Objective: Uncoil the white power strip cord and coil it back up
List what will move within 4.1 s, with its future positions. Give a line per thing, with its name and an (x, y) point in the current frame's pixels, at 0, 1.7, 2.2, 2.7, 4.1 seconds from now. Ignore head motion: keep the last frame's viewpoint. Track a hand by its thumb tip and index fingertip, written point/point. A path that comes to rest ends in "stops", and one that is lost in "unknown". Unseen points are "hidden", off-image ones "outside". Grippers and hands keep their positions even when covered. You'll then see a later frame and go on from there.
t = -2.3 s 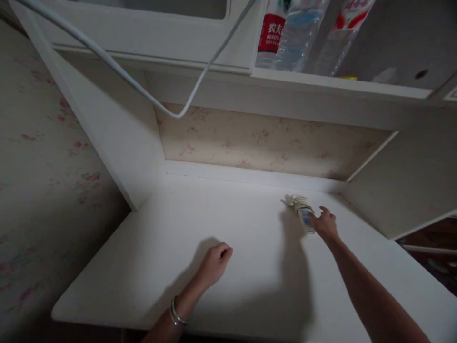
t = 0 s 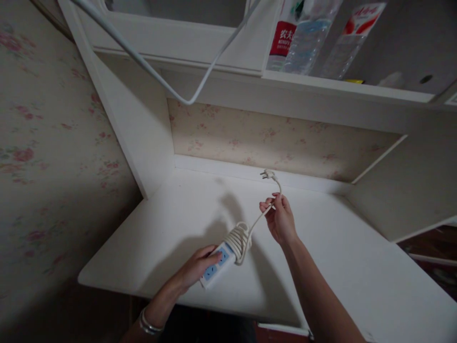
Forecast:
white power strip with cord: (224, 256) (199, 254) (198, 235) (205, 227) (163, 234)
left hand: (223, 256)/(227, 257) (201, 254)/(200, 260) (199, 234)/(199, 238) (202, 225)/(204, 231) (153, 233)/(153, 233)

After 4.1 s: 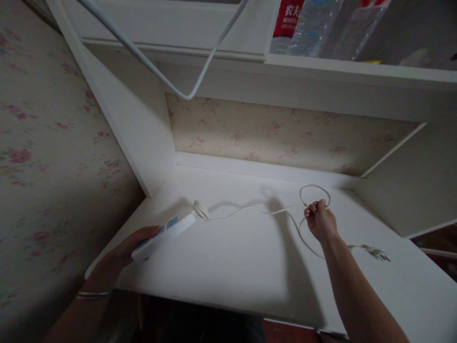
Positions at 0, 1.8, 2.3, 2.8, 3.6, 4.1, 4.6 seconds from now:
white power strip with cord: (166, 233) (166, 214) (162, 217) (168, 212) (166, 219) stops
left hand: (155, 232)/(155, 232) (167, 214)/(165, 218) unknown
right hand: (323, 198)/(316, 204) (307, 233)/(302, 243) (354, 235)/(351, 234) unknown

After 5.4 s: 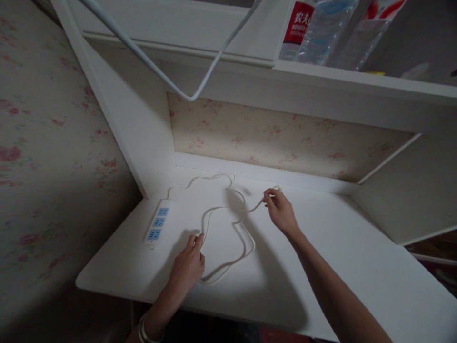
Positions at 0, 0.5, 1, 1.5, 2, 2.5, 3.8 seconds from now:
white power strip with cord: (158, 223) (156, 223) (159, 222) (158, 221) (158, 223) (163, 225) (170, 225)
left hand: (198, 253)/(204, 238) (200, 242)/(203, 237) (200, 241)/(201, 238) (199, 239)/(198, 225) (206, 234)/(205, 227) (211, 230)/(210, 233) (202, 201)/(199, 195)
right hand: (266, 195)/(264, 193) (206, 178)/(200, 176) unknown

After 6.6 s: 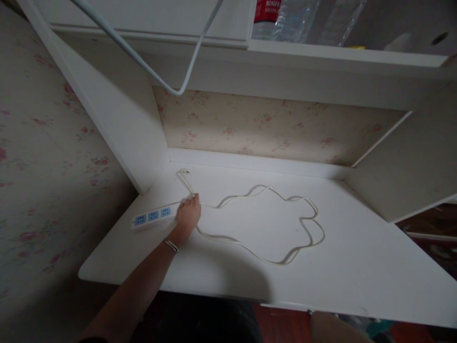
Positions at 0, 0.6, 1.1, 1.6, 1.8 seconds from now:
left hand: (197, 205)/(196, 195) (198, 203)/(193, 191) (198, 205)/(198, 206) (197, 202)/(197, 208) (200, 205)/(200, 210)

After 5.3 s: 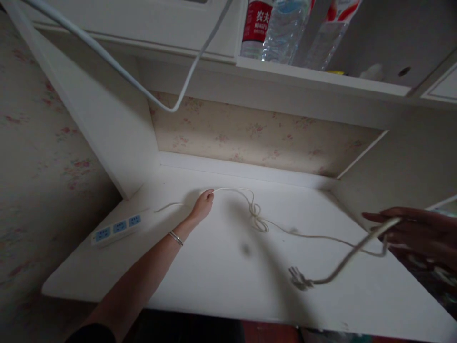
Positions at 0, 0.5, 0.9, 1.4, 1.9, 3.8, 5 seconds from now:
white power strip with cord: (120, 228) (114, 229) (131, 224) (139, 222) (144, 222) (144, 226) (141, 229)
left hand: (212, 194)/(215, 194) (207, 215)/(209, 215) unknown

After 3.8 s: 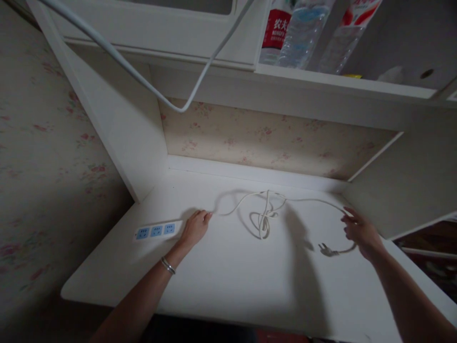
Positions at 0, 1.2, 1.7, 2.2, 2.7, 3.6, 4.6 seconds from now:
left hand: (210, 214)/(209, 220) (245, 204)/(248, 220) (224, 190)/(222, 195) (218, 189)/(219, 196) (227, 208)/(231, 206) (210, 216)/(212, 217) (212, 226)/(213, 223)
right hand: (342, 217)/(337, 212) (305, 201)/(302, 201) (397, 211)/(399, 219) (411, 212)/(413, 206) (312, 216)/(315, 216) (214, 229)/(216, 234) (233, 218)/(225, 205)

